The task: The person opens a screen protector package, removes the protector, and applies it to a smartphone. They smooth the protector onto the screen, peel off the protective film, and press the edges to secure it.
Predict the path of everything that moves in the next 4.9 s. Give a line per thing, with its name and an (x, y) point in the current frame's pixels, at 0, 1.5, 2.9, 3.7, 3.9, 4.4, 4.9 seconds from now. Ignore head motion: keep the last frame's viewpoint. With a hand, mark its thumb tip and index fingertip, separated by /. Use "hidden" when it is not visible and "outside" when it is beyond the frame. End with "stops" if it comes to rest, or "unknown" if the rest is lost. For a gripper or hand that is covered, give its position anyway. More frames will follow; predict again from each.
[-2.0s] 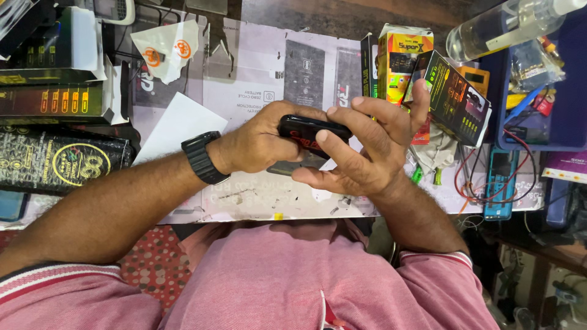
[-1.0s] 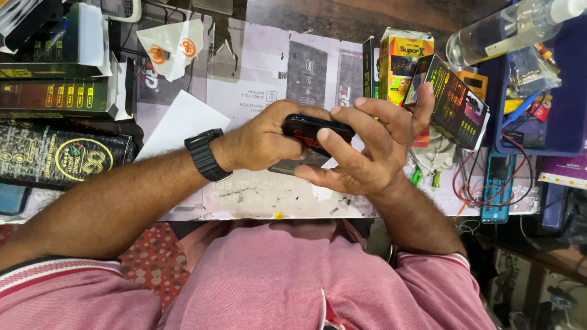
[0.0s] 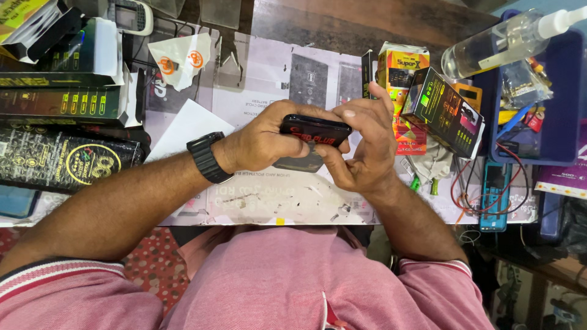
black smartphone with printed screen protector: (315, 133) (318, 147) (313, 133) (284, 93) (288, 100) stops
left hand: (296, 153)/(345, 134) (312, 150)/(345, 124) (297, 145)/(339, 120) (273, 78)/(302, 45) (271, 72)/(298, 60) (265, 49)/(295, 69) (270, 51)/(299, 72)
right hand: (312, 145)/(346, 115) (326, 138)/(344, 149) (324, 135)/(332, 142) (308, 155)/(300, 118) (311, 159)/(299, 118) (326, 145)/(295, 119) (320, 147)/(294, 118)

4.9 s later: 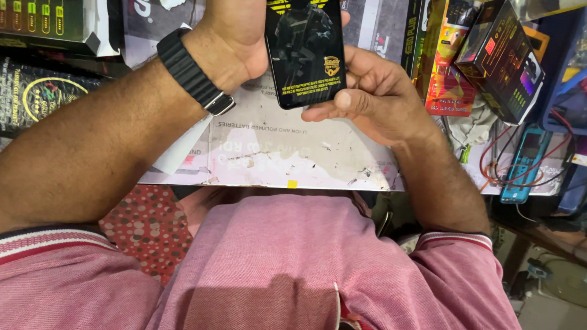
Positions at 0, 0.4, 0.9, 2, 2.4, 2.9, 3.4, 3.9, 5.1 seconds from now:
black smartphone with printed screen protector: (305, 33) (307, 34) (314, 23) (313, 37) (310, 33) (318, 40) (317, 46) (315, 48) (310, 47)
left hand: outside outside outside (319, 21)/outside (311, 16)/outside (317, 29)/outside (323, 27)/outside stops
right hand: (343, 94)/(311, 54) (332, 107)/(312, 55) (329, 102)/(314, 73) (325, 105)/(309, 85) (321, 110)/(307, 91) (323, 102)/(305, 90) (324, 106)/(307, 94) (324, 107)/(307, 100) (321, 110)/(308, 104)

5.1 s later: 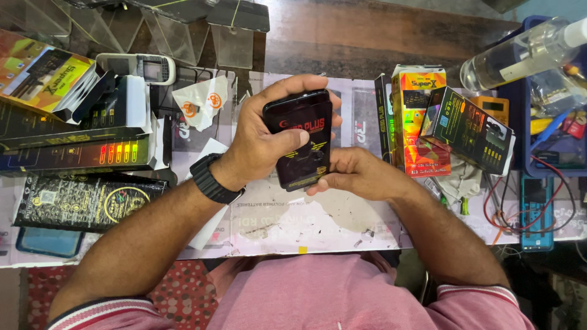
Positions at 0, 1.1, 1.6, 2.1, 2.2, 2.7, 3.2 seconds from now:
left hand: (302, 135)/(322, 81) (307, 131)/(327, 88) stops

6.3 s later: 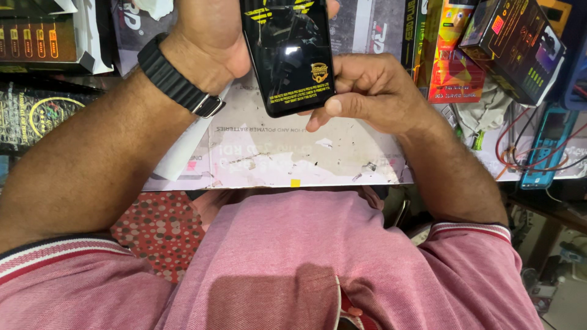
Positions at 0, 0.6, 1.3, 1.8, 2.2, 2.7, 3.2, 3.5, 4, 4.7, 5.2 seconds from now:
black smartphone with printed screen protector: (288, 39) (287, 39) (283, 45) (284, 47) (292, 22) (331, 27) (332, 40) (351, 67) (370, 66) (359, 62) (356, 59)
left hand: outside outside outside outside outside (322, 26)/outside (329, 42)/(334, 4) (340, 71)/(347, 49) (348, 81)/(360, 53) (324, 69)/(356, 43) (324, 65)/(351, 40)
right hand: (328, 105)/(302, 79) (328, 101)/(303, 83) (324, 117)/(299, 81) (327, 108)/(301, 86) (329, 93)/(307, 80) (328, 73)/(313, 64) (330, 96)/(323, 58) (399, 78)/(402, 19) (385, 77)/(405, 46) (376, 76)/(401, 81) (368, 78)/(390, 81)

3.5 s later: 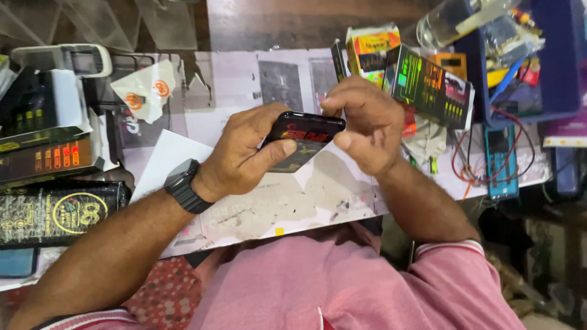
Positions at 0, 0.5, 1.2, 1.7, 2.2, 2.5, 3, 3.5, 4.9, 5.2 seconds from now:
black smartphone with printed screen protector: (301, 139) (313, 137) (306, 135) (305, 133) (302, 133) (302, 132) (303, 132) (305, 136) (289, 116) (286, 114)
left hand: (292, 144)/(295, 129) (300, 150)/(304, 130) (287, 141)/(300, 124) (286, 139)/(297, 122) (285, 138)/(295, 122) (283, 138)/(295, 122) (284, 137)/(296, 122) (284, 138)/(295, 128) (282, 115)/(289, 92) (278, 112)/(284, 90)
right hand: (338, 140)/(329, 103) (328, 141)/(331, 121) (322, 141)/(334, 145) (317, 144)/(328, 145) (315, 143)/(328, 145) (314, 143)/(327, 144) (313, 143)/(336, 140) (320, 137)/(333, 128) (310, 121)/(306, 98) (309, 116)/(303, 99)

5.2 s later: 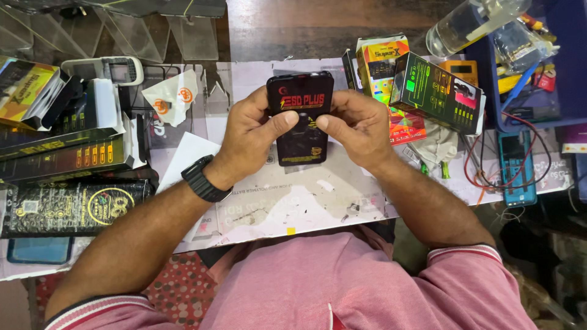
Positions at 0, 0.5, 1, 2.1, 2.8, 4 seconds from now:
left hand: (293, 116)/(300, 98) (297, 107)/(305, 88) (298, 101)/(309, 95) (293, 96)/(301, 88) (294, 98)/(302, 88) (298, 104)/(303, 94)

